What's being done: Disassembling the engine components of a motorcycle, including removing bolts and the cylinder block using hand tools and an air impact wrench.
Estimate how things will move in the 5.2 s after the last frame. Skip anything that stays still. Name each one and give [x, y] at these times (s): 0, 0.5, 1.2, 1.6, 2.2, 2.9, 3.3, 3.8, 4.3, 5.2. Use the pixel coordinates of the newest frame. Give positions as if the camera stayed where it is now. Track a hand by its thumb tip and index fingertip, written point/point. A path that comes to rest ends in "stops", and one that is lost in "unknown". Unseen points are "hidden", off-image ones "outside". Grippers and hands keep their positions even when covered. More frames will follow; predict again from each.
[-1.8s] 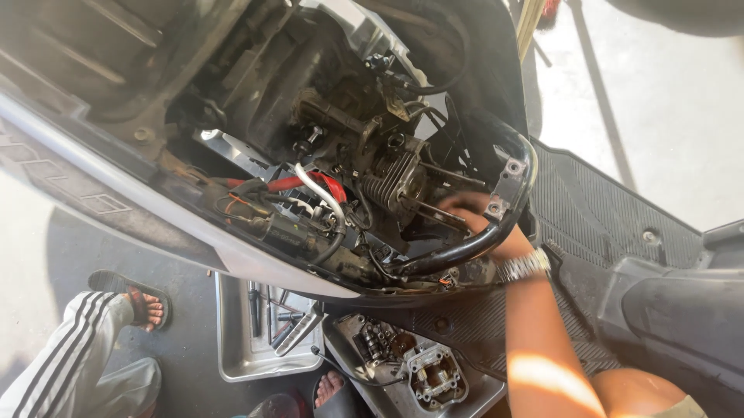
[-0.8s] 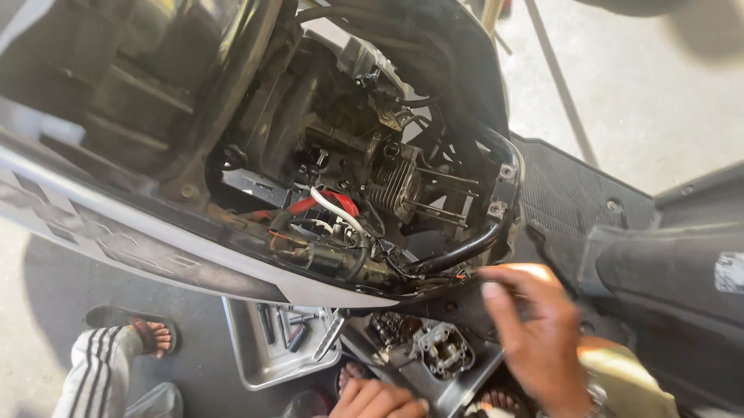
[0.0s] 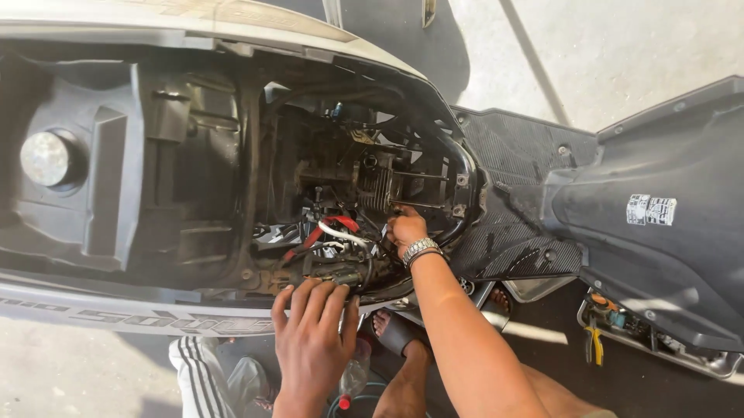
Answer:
left hand: [354, 297]/[345, 291] [358, 277]/[351, 284] stops
right hand: [392, 225]/[393, 206] [385, 230]/[392, 208] [380, 235]/[387, 207] [379, 238]/[384, 208] [380, 234]/[387, 208] [384, 235]/[389, 207] [382, 235]/[388, 209] [396, 214]/[393, 194] [382, 221]/[390, 199] [385, 227]/[392, 202]

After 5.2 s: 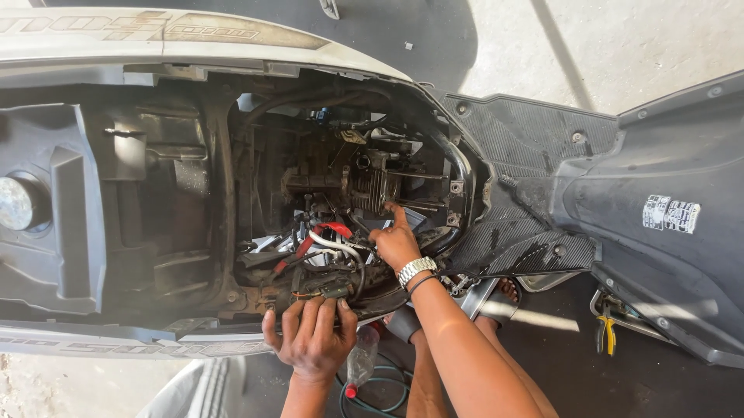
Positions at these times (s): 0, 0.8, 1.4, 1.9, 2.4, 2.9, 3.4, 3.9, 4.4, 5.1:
left hand: [338, 300]/[333, 305] [337, 299]/[331, 306] [336, 298]/[332, 305] [340, 303]/[335, 314] [382, 359]/[369, 346] [413, 410]/[425, 390] [390, 286]/[380, 259] [376, 181]/[385, 151] [370, 186]/[385, 148] [371, 187]/[384, 148]
right hand: [376, 235]/[384, 206] [374, 232]/[381, 208] [401, 237]/[388, 223] [541, 353]/[560, 363] [508, 372]/[527, 304] [535, 360]/[525, 356] [525, 322]/[517, 358] [472, 197]/[468, 194] [424, 174]/[431, 165] [404, 170]/[404, 158]

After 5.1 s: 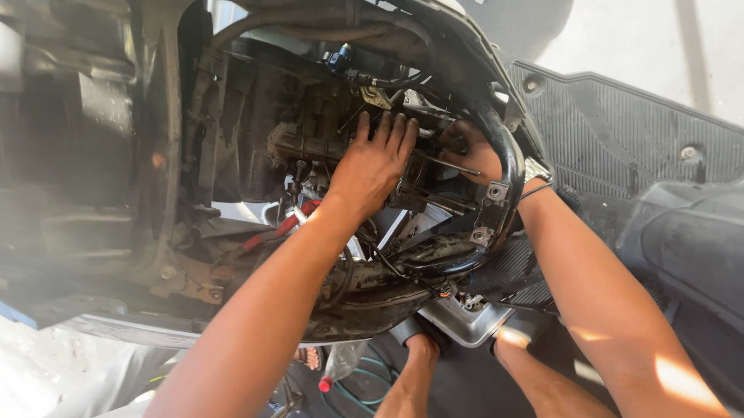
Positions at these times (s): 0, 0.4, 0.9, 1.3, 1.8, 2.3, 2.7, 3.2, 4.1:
left hand: [387, 170]/[413, 122] [373, 198]/[415, 127] [376, 208]/[414, 133] [399, 216]/[423, 130] [404, 210]/[425, 128] [389, 209]/[423, 129] [392, 210]/[424, 130] [392, 211]/[423, 132] [377, 216]/[432, 131]
right hand: [436, 156]/[441, 142] [442, 152]/[453, 142] [445, 151]/[459, 149] [452, 155]/[456, 161] [456, 147]/[446, 146] [460, 149]/[439, 142] [462, 149]/[461, 160] [459, 154]/[441, 147] [453, 141]/[438, 125]

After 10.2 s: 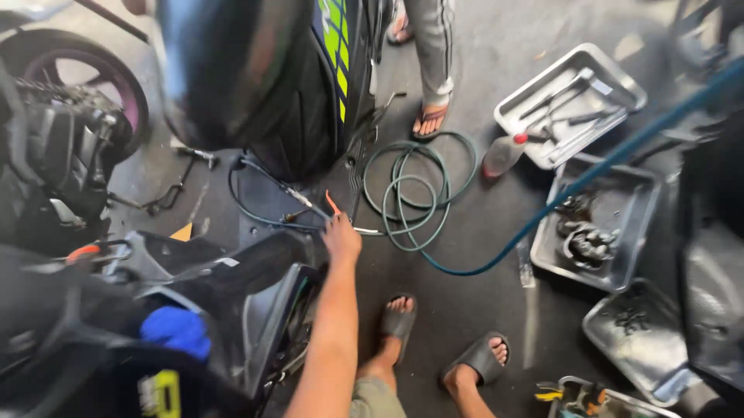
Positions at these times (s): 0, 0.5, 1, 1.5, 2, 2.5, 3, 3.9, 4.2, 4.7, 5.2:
air blow gun with orange trigger and hose: [337, 221] [346, 218] [421, 242] [556, 216] outside hidden hidden outside outside outside outside
left hand: [347, 219]/[345, 214] [335, 211]/[330, 206] [408, 257]/[401, 254] [572, 269]/[532, 269] outside unknown

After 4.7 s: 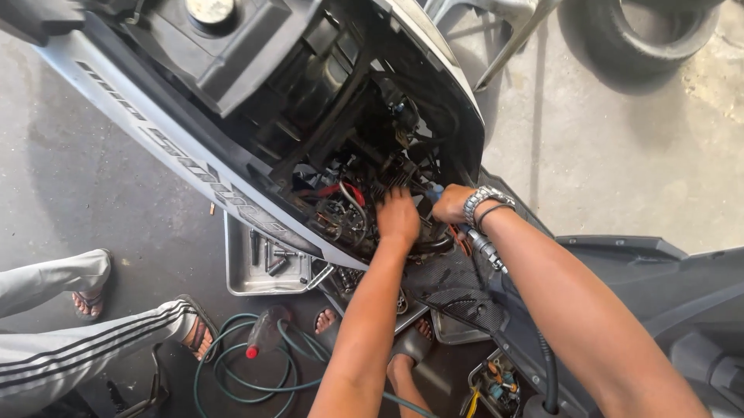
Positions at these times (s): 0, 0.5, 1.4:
air blow gun with orange trigger and hose: [441, 202] [444, 198] [435, 179]
left hand: [409, 206]/[405, 192] [387, 198]/[403, 168] [388, 192]/[405, 173]
right hand: [432, 230]/[447, 224] [442, 216]/[452, 218] [433, 205]/[446, 203]

